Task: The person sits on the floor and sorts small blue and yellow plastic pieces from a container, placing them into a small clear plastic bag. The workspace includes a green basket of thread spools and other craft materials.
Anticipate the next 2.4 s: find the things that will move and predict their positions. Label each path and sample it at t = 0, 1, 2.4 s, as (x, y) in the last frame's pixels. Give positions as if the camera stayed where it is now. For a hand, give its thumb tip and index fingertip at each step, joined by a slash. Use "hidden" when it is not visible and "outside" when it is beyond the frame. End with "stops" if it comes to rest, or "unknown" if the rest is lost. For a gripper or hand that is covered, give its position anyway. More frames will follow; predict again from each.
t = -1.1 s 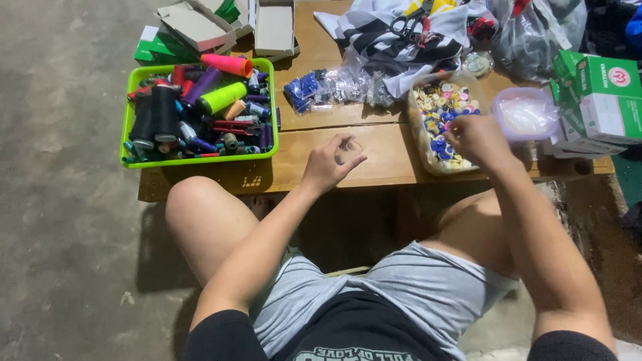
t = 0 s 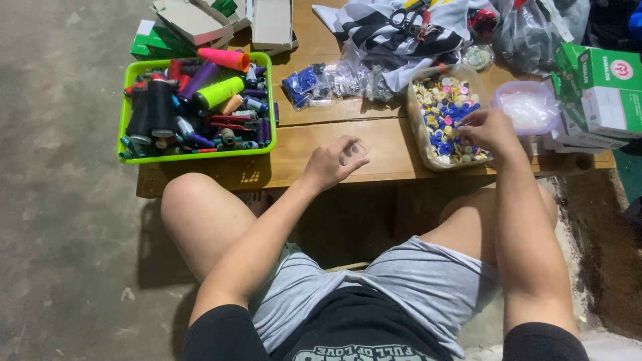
right hand: (453, 133)/(457, 125) (455, 113)/(456, 108) (398, 123)/(396, 121)

